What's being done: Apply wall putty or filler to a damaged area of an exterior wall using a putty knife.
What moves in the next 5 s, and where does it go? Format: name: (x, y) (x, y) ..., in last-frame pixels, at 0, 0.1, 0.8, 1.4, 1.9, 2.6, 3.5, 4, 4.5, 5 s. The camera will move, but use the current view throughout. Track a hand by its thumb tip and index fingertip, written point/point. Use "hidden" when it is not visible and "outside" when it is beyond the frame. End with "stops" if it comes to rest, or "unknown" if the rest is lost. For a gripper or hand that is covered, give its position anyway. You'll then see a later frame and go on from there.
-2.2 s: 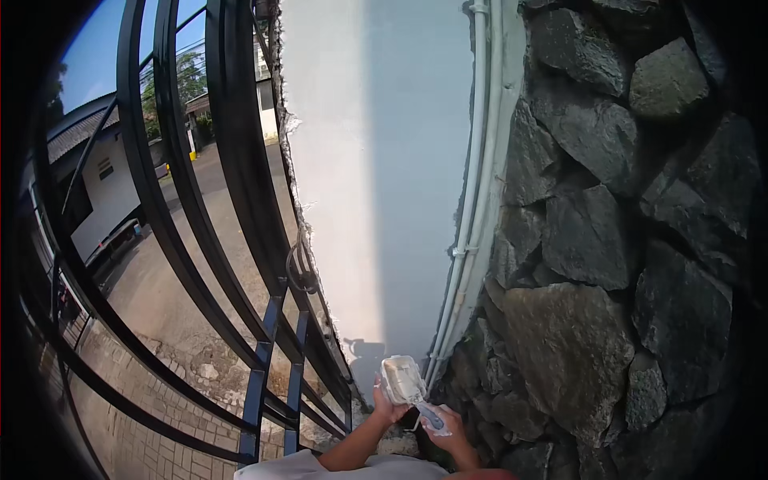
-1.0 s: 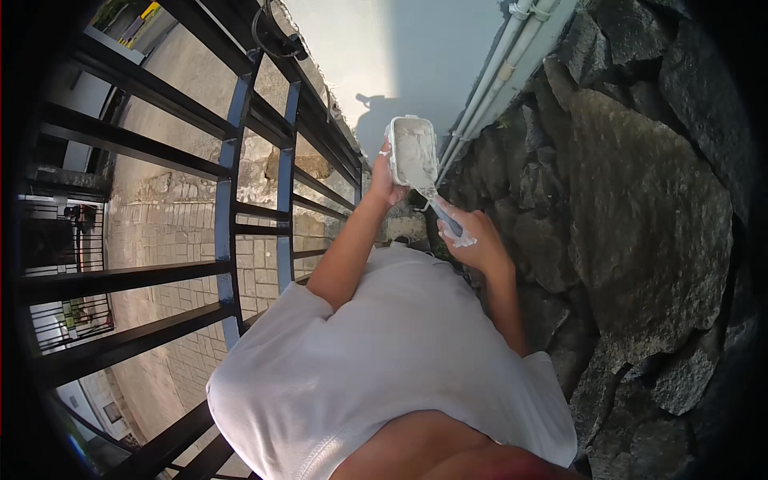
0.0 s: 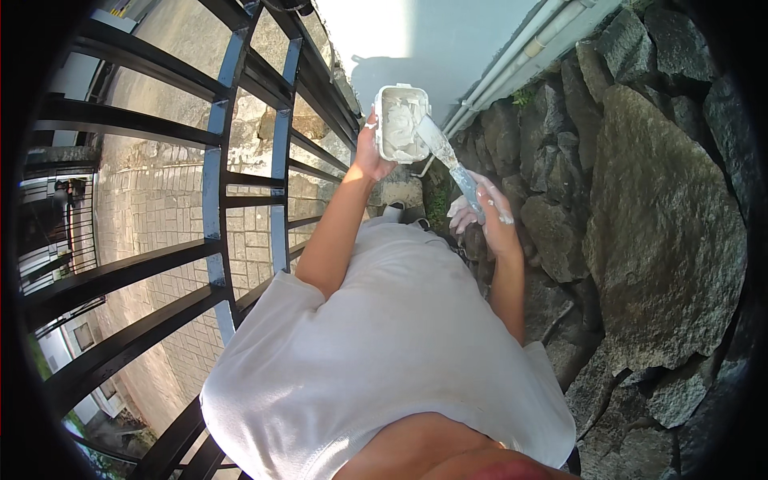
white plastic putty tub: (403, 122) (401, 124) (397, 122) (386, 120) (377, 126) (382, 120) (393, 120) (396, 126) (393, 120) (386, 113)
putty knife with blue-gray handle: (452, 164) (452, 164) (444, 156) (428, 157) (428, 156) (437, 145) (445, 143) (441, 154) (454, 154) (460, 136)
left hand: (374, 109)/(404, 104) (374, 110)/(403, 105) (366, 110)/(396, 107) (356, 108)/(388, 104) (354, 117)/(370, 115) (351, 112)/(378, 102) (362, 109)/(394, 104) (367, 112)/(395, 110) (368, 111)/(386, 106) (356, 108)/(379, 99)
right hand: (480, 185)/(462, 173) (480, 185)/(464, 171) (467, 174)/(462, 163) (448, 167)/(442, 161) (464, 151)/(457, 160) (470, 147)/(461, 157) (483, 152)/(472, 156) (461, 178)/(462, 158) (469, 168)/(473, 159) (492, 143)/(481, 149)

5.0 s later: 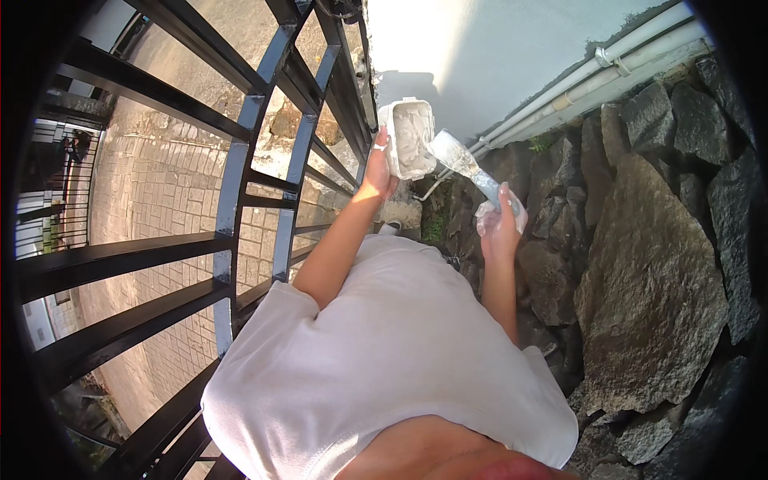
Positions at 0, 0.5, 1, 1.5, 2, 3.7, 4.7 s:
putty knife with blue-gray handle: (475, 174) (467, 175) (499, 149) (451, 72) outside outside outside
right hand: (505, 186)/(493, 189) (484, 185)/(480, 184) (508, 188)/(486, 170) (461, 87)/(461, 58) outside outside outside

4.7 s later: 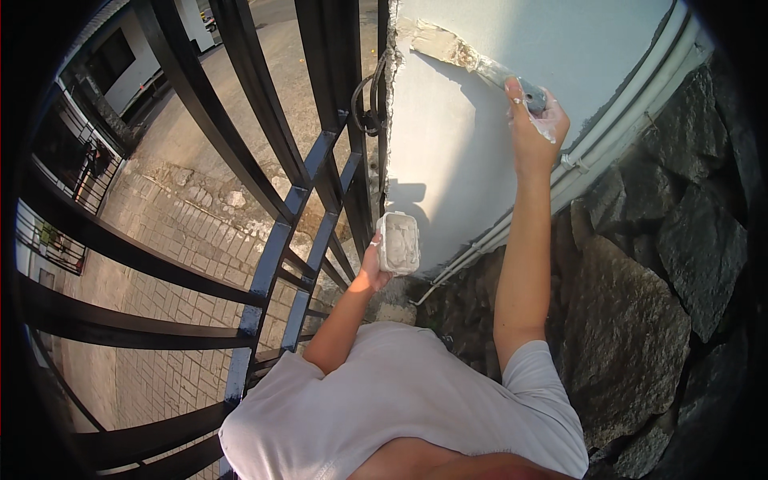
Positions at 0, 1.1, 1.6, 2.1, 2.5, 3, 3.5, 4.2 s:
white plastic putty tub: (398, 242) (386, 238) (380, 264) (371, 244) (385, 233) (394, 226) (396, 235) (390, 245)
putty knife with blue-gray handle: (480, 65) (466, 62) (459, 56) (479, 63) (468, 54) (471, 75) (470, 53) (497, 77)
left hand: (379, 231)/(402, 230) (365, 227)/(390, 221) (354, 262)/(374, 248) (343, 240)/(367, 226) (357, 226)/(383, 214) (369, 219)/(391, 209) (374, 228)/(396, 221) (368, 236)/(391, 230)
right hand: (505, 81)/(512, 93) (496, 83)/(501, 91) (485, 77)/(488, 87) (518, 89)/(513, 84) (497, 69)/(499, 80) (503, 89)/(503, 95) (501, 68)/(500, 77) (542, 131)/(532, 112)

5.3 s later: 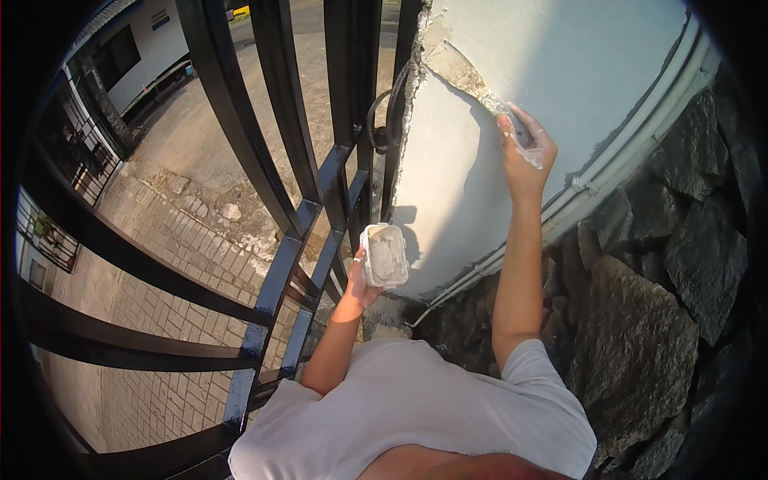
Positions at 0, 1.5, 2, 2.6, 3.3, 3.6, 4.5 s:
putty knife with blue-gray handle: (487, 97) (472, 126) (481, 71) (470, 80) (479, 89) (470, 79) (446, 260)
right hand: (501, 116)/(508, 108) (484, 147)/(490, 138) (491, 92)/(498, 86) (480, 105)/(487, 100) (491, 114)/(497, 114) (484, 104)/(491, 101) (477, 257)/(478, 255)

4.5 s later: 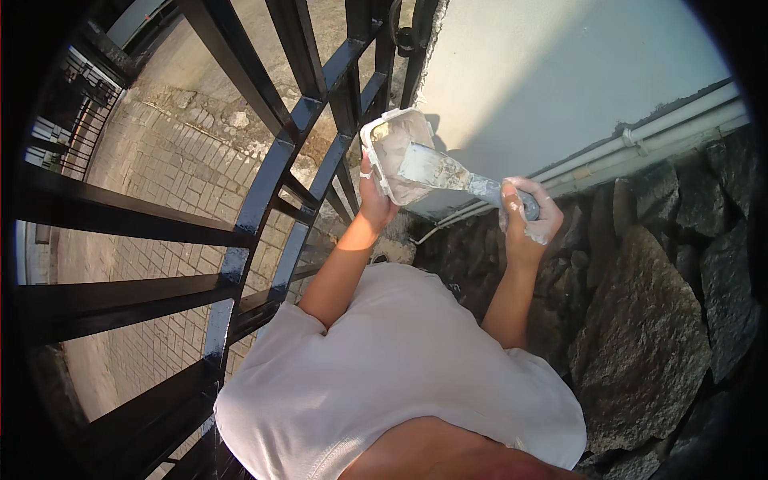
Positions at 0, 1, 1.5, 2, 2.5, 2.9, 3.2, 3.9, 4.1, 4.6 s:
white plastic putty tub: (400, 155) (420, 168) (419, 164) (402, 162) (399, 145) (403, 158) (394, 156) (398, 155) (397, 159) (397, 162)
putty knife with blue-gray handle: (469, 182) (459, 180) (473, 177) (469, 173) (470, 144) hidden hidden hidden hidden hidden
left hand: (361, 150)/(396, 133) (382, 168)/(410, 142) (381, 164)/(408, 142) (367, 158)/(399, 140) (362, 144)/(395, 126) (368, 154)/(399, 142) (357, 155)/(387, 139) (365, 152)/(393, 137) (363, 155)/(391, 142) (363, 158)/(392, 145)
right hand: (506, 186)/(507, 184) (487, 187)/(484, 187) (506, 193)/(502, 192) (486, 201)/(480, 193) (487, 175)/(481, 157) unknown

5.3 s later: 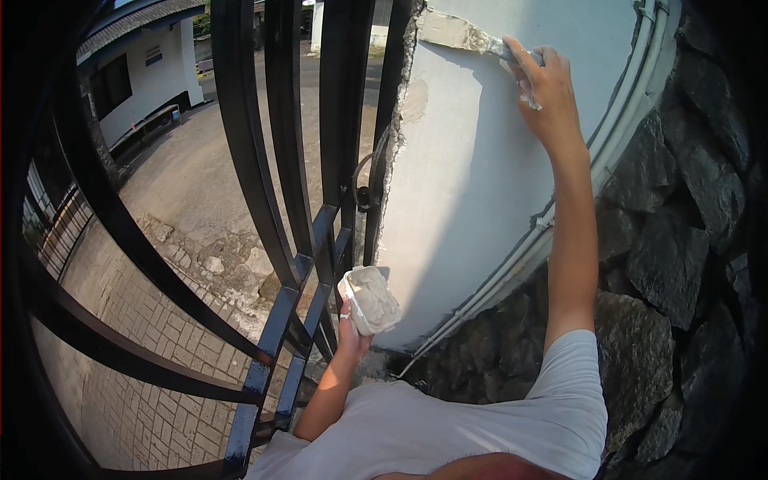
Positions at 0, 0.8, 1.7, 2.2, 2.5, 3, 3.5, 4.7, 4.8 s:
white plastic putty tub: (370, 300) (363, 297) (379, 301) (378, 306) (381, 303) (387, 299) (393, 296) (382, 297) (380, 296)
putty knife with blue-gray handle: (492, 44) (487, 43) (488, 43) (486, 40) (483, 41) (492, 46) (469, 57) (495, 59) (494, 60)
right hand: (523, 74)/(507, 39) (520, 74)/(500, 37) (512, 82)/(520, 90) (521, 74)/(502, 36) (514, 72)/(495, 36) (518, 80)/(513, 44) (503, 62)/(499, 94) (521, 65)/(521, 83) (521, 65)/(522, 85)

